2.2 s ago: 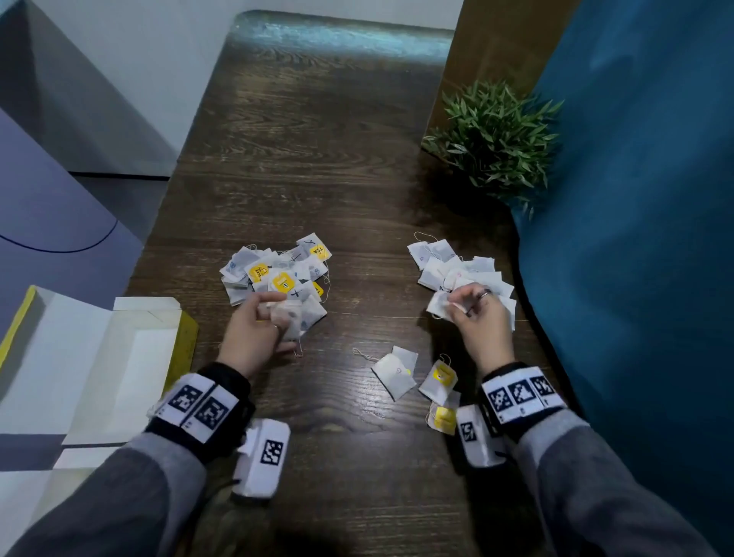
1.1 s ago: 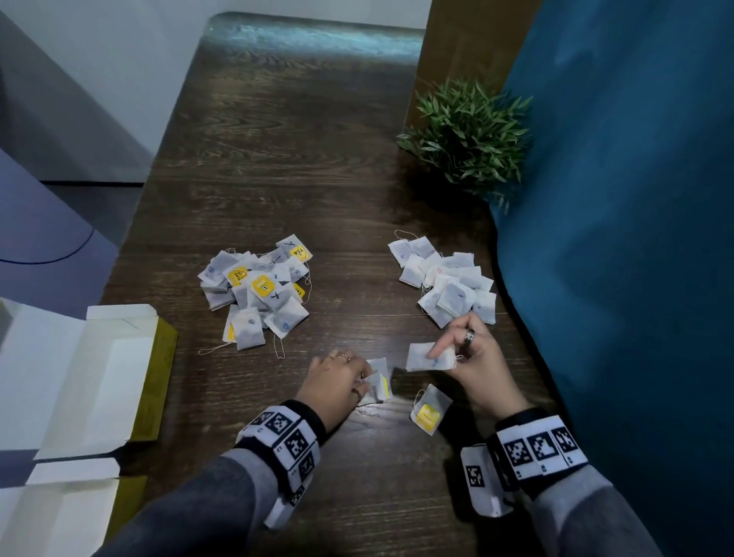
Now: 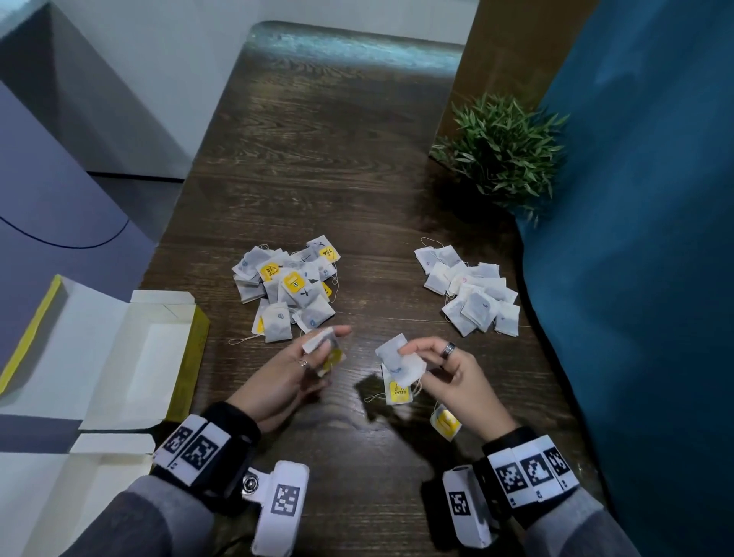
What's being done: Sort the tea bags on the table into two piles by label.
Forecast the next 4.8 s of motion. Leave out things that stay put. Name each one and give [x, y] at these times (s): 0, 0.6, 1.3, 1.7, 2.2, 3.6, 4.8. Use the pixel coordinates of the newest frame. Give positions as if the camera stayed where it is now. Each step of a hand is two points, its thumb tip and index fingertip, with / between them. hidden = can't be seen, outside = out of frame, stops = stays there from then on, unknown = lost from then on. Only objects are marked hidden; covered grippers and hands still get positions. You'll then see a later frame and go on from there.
tea bag with yellow tag: [400, 359] [407, 346] [311, 332] [306, 332] stops
tea bag with yellow tag: [323, 349] [309, 352] [272, 337] [330, 338] [399, 368] [363, 365] hidden
tea bag with yellow tag: [398, 387] [398, 387] [398, 387] [398, 387] [398, 387] [391, 361] [493, 326]
left hand: [332, 340]/[350, 331] [309, 359]/[335, 342] [285, 357]/[276, 311] [332, 360]/[335, 304] [383, 363]/[391, 341] [378, 340]/[406, 352] [430, 396]/[434, 365]
right hand: [409, 372]/[401, 356] [412, 346]/[415, 331] [332, 331]/[327, 324] [339, 350]/[344, 344] [412, 381]/[416, 369] [394, 374]/[392, 367] [489, 329]/[488, 326]

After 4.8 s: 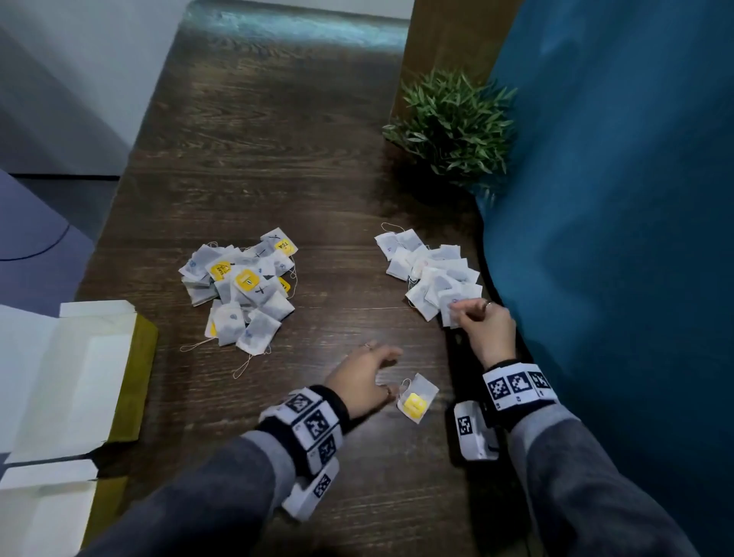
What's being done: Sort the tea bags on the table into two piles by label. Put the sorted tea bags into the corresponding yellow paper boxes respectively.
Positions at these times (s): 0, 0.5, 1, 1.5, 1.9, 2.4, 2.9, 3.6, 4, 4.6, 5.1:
yellow Lipton box labeled Green Tea: [67, 379] [67, 379] [67, 379] [67, 379] [67, 379] [67, 379] [67, 379] [58, 307] [278, 296] [359, 331] [356, 373]
tea bag with yellow tag: [417, 397] [411, 371] [370, 351] [350, 354] [397, 340] [455, 332] stops
left hand: [396, 384]/[399, 352] [391, 367]/[409, 363] [369, 391]/[362, 339] [334, 358]/[324, 334] [379, 361]/[373, 340] [331, 346]/[335, 336] outside outside/[12, 227] [218, 367]/[222, 255] [297, 371]/[300, 291] [298, 364]/[298, 368]
right hand: [452, 312]/[451, 309] [448, 320]/[452, 314] [378, 344]/[377, 345] [355, 357]/[366, 356] [400, 334]/[398, 337] [446, 326]/[464, 311] [176, 308]/[181, 276] [171, 271]/[162, 254] [339, 275]/[322, 247] [384, 315]/[388, 281] [391, 325]/[389, 355]

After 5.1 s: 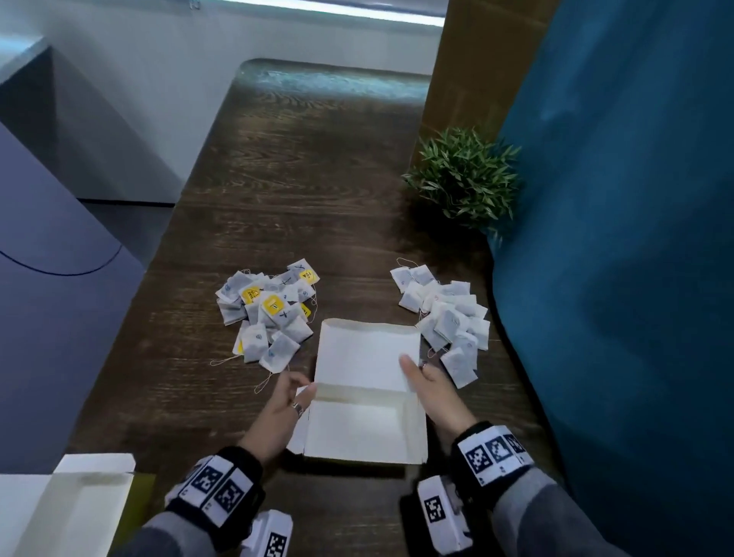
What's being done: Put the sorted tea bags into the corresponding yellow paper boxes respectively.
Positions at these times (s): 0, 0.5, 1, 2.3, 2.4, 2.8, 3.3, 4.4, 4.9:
yellow Lipton box labeled Green Tea: [365, 396] [351, 382] [358, 361] [356, 357] [357, 357] [364, 341] stops
handful of tea bags: [463, 348] [466, 352] [465, 350] [370, 371] [370, 371] [370, 371] hidden hidden hidden
handful of tea bags: [438, 327] [438, 327] [438, 327] [431, 326] [431, 327] [445, 317] [354, 367] [369, 361] [369, 361]
left hand: [313, 384]/[313, 388] [303, 378]/[303, 388] [314, 361]/[328, 360] [314, 355]/[323, 355] [315, 356]/[328, 356] [323, 344]/[335, 340] [329, 339]/[342, 343] [332, 339]/[337, 339] [330, 346]/[343, 344]
right hand: [399, 353]/[396, 381] [447, 360]/[472, 337] [454, 358]/[464, 348] [420, 343]/[435, 315] [424, 345]/[433, 327] [431, 335]/[438, 322] [351, 375]/[350, 363] [379, 386]/[394, 391] [447, 289]/[458, 282]

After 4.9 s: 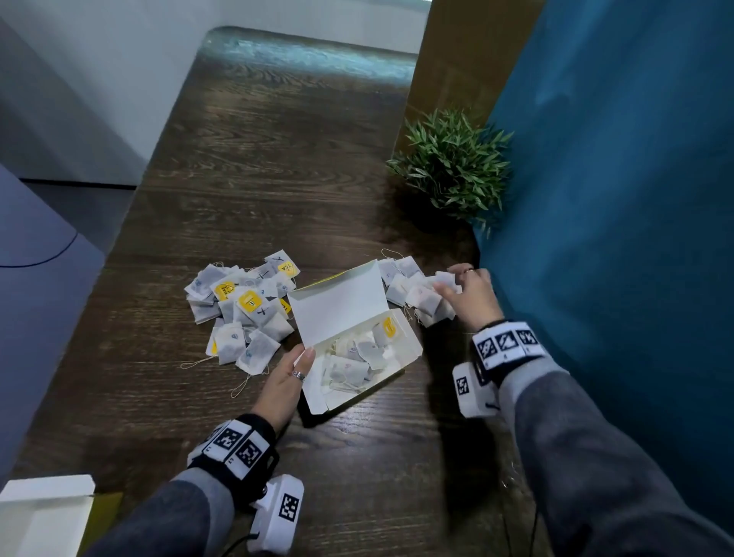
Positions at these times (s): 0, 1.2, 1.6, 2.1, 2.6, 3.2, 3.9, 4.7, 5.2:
handful of tea bags: [434, 297] [454, 300] [343, 369] [348, 364] [348, 364] [348, 364] [348, 364] hidden hidden
handful of tea bags: [399, 277] [399, 277] [399, 277] [399, 277] [399, 277] [399, 277] [401, 278] [385, 323] [361, 344]
right hand: [434, 283]/[445, 274] [451, 304]/[469, 297] [344, 368]/[349, 353] [373, 372]/[366, 366] [374, 345]/[372, 336] [325, 372]/[333, 365] [389, 291]/[418, 253] [379, 326]/[387, 323] [372, 348]/[371, 347]

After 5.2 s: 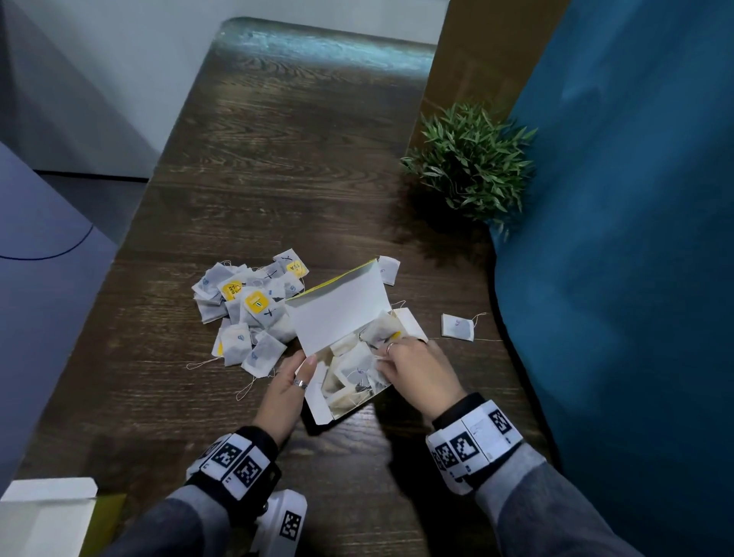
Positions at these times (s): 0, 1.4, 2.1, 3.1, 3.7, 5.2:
yellow Lipton box labeled Green Tea: [350, 340] [351, 339] [350, 340] [355, 340] [350, 340] [457, 324]
white tea bag: [389, 270] [389, 270] [389, 270] [399, 244] hidden hidden
left hand: [316, 354]/[329, 346] [316, 353]/[330, 348] [316, 354]/[330, 347] [317, 355]/[330, 346] [318, 355]/[330, 348] [34, 252]/[37, 238]
right hand: [381, 353]/[380, 352] [448, 325]/[457, 307] [388, 312]/[389, 294] [401, 246]/[406, 238] [398, 333]/[398, 330] [207, 410]/[213, 372]

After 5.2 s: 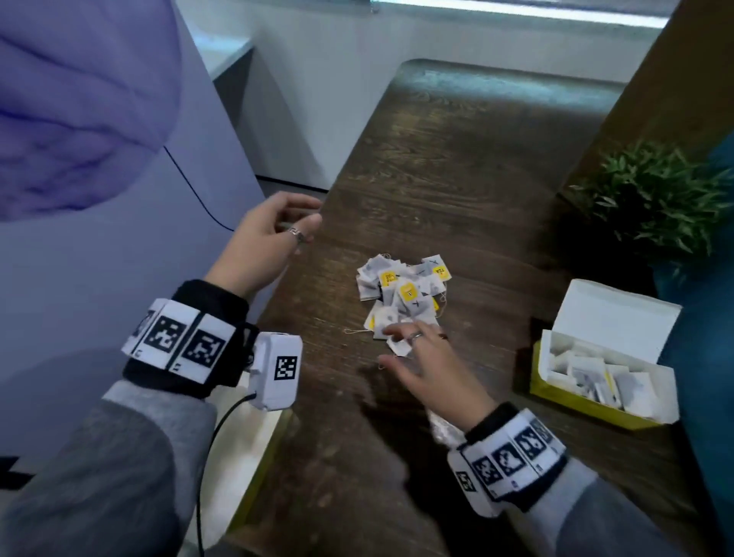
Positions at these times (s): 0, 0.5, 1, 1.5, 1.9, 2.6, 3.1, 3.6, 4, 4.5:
yellow paper box: [239, 459] [217, 389] [305, 300] [309, 272] [304, 273] [304, 283] [309, 286] stops
handful of yellow-tagged tea bags: [411, 297] [411, 297] [411, 297] [411, 297] [415, 300] [337, 287] [317, 312] stops
left hand: [318, 214]/[323, 205] [220, 272]/[226, 255] [274, 282]/[283, 284] [284, 264]/[299, 268] [281, 265]/[294, 268] [283, 279]/[298, 281] stops
right hand: [378, 359]/[382, 333] [295, 367]/[301, 358] [375, 329]/[378, 315] [404, 288]/[422, 292] [404, 310]/[419, 300] [332, 295]/[342, 284] [388, 281]/[379, 272] [383, 303]/[381, 306] [393, 321]/[393, 320] [384, 309]/[397, 305]

